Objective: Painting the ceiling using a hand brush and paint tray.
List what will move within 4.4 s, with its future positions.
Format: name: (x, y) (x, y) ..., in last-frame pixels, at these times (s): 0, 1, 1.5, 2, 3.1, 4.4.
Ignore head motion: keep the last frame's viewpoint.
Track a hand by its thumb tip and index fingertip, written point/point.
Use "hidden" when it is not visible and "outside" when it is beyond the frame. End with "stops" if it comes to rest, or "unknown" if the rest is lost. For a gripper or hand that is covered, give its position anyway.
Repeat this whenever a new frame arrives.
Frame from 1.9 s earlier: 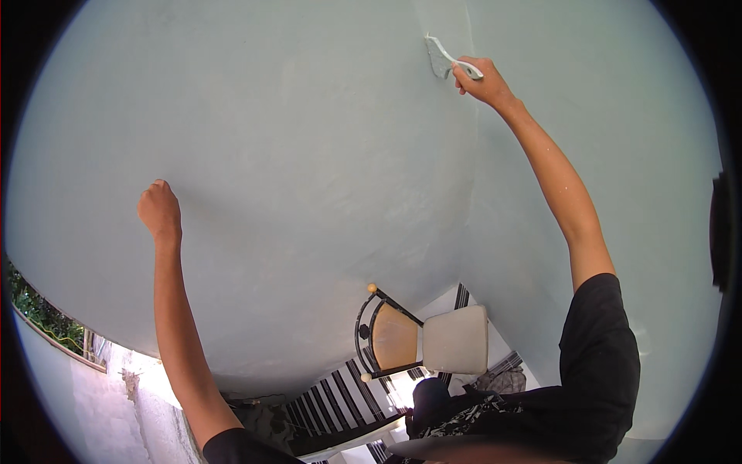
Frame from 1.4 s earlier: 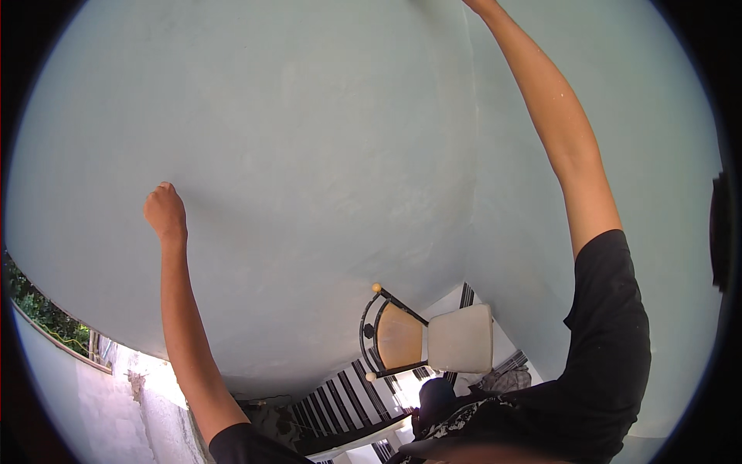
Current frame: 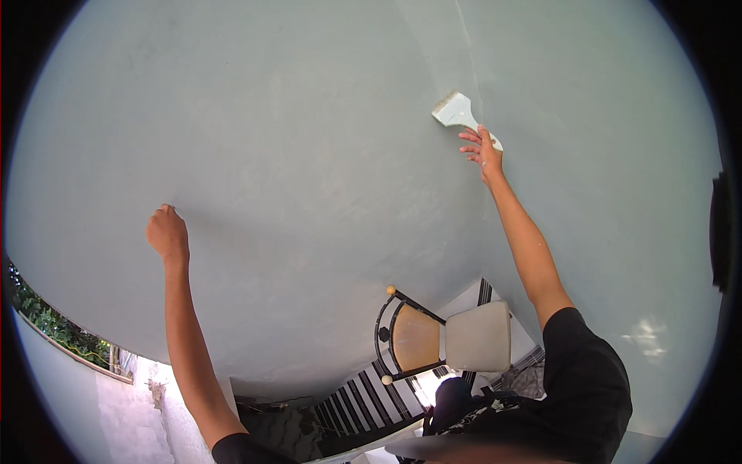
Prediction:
white paint brush: (461, 116) hidden hidden (485, 163) (473, 158) (440, 99)
right hand: (480, 126)/(467, 129) (316, 222)/(318, 231) (288, 254)/(288, 261) (491, 156)/(486, 161) (479, 158)/(476, 163) (445, 87)/(454, 103)

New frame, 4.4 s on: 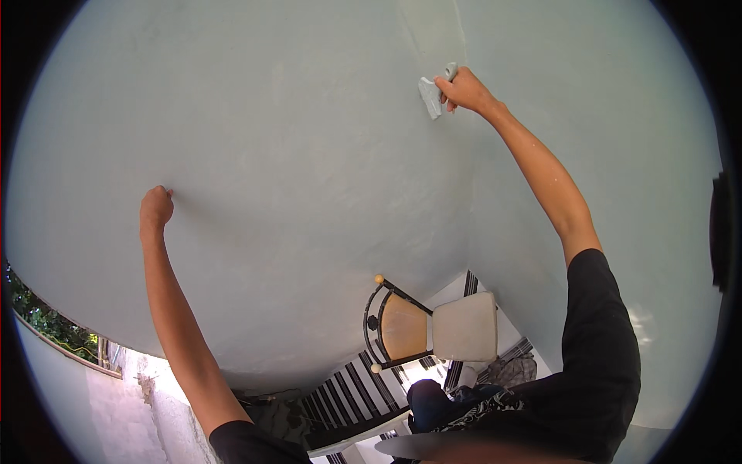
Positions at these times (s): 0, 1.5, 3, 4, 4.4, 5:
white paint brush: (434, 93) (414, 10) outside outside (436, 4) (420, 60)
right hand: (439, 82)/(447, 97) (424, 13)/(411, 5) outside outside (414, 11)/(404, 2) (426, 63)/(417, 58)

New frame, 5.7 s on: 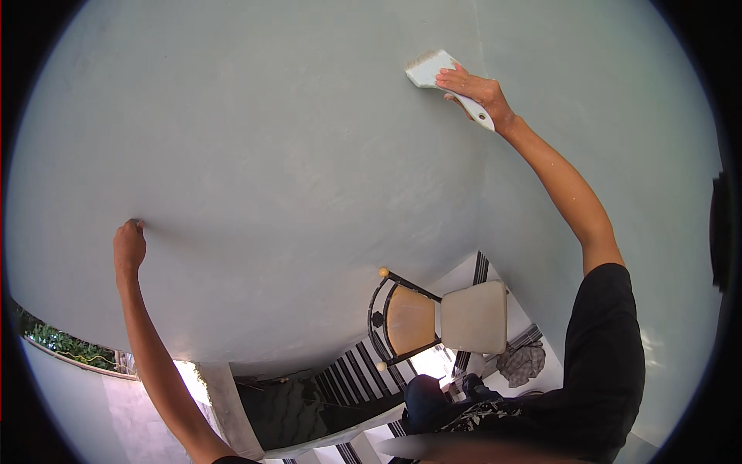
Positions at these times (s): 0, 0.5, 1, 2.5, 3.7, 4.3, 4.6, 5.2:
white paint brush: (442, 79) (431, 85) (424, 40) (451, 128) hidden (470, 200) (472, 169) (451, 138)
right hand: (452, 95)/(440, 82) (439, 90)/(431, 86) (429, 50)/(417, 37) (454, 128)/(452, 125) outside (470, 195)/(471, 193) (475, 168)/(476, 171) (458, 142)/(447, 139)

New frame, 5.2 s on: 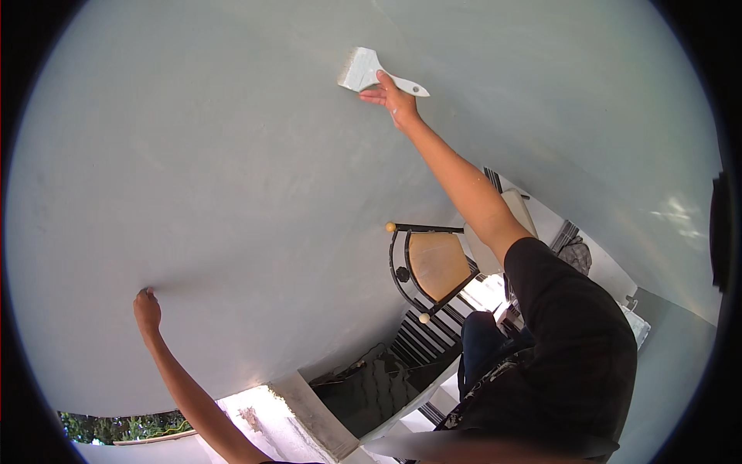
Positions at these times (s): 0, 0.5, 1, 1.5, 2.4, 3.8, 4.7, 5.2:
white paint brush: (373, 72) (494, 223) (586, 328) (594, 332) (609, 328) (597, 292) (506, 159) outside
left hand: (148, 288)/(149, 296) (138, 280)/(140, 279) (171, 184)/(161, 171) (205, 169)/(190, 155) (202, 185)/(183, 172) (140, 285)/(130, 292) (161, 271)/(151, 279) (166, 279)/(153, 288)
right hand: (379, 72)/(373, 74) (494, 218)/(492, 226) (586, 329)/(584, 330) (590, 337)/(592, 341) (610, 328)/(608, 330) (613, 294)/(601, 285) (518, 162)/(515, 155) (177, 2)/outside

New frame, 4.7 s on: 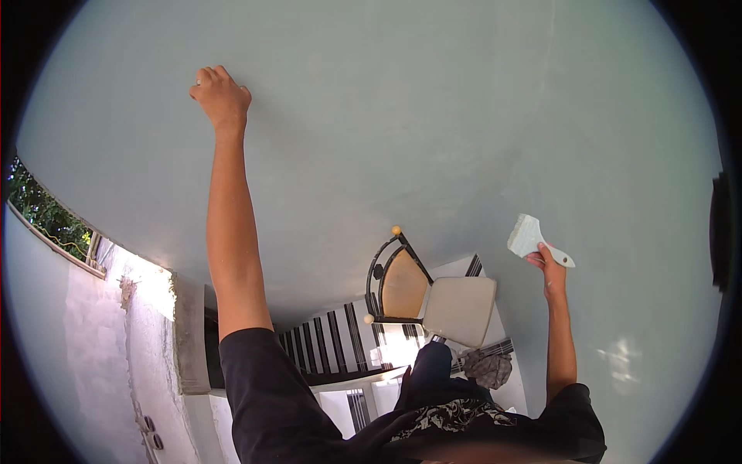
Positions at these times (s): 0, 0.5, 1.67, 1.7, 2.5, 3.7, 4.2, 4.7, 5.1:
white paint brush: (532, 239) outside outside outside outside (488, 58) (508, 17) (484, 160) (505, 52)
left hand: (228, 87)/(213, 82) (224, 96)/(207, 90) (217, 100)/(210, 92) (217, 102)/(210, 93) (215, 105)/(206, 98) (218, 102)/(207, 96) (219, 98)/(209, 93) (215, 102)/(202, 98) (216, 97)/(203, 92)
right hand: (541, 245)/(537, 242) outside outside outside outside (489, 66)/(486, 60) (511, 14)/(508, 15) (486, 158)/(486, 158) (508, 56)/(504, 54)

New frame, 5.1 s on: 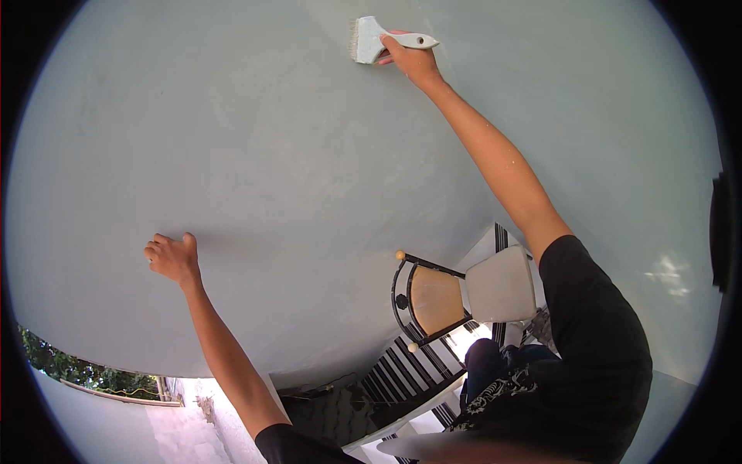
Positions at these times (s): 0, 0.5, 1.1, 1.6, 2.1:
white paint brush: (381, 41) (460, 180) (363, 27) (431, 182) (412, 128)
left hand: (176, 244)/(164, 246) (181, 245)/(168, 248) (182, 246)/(169, 247) (167, 258)/(153, 260) (170, 245)/(155, 251)
right hand: (385, 43)/(384, 41) (458, 173)/(463, 179) (375, 25)/(367, 24) (433, 177)/(434, 183) (416, 128)/(411, 139)

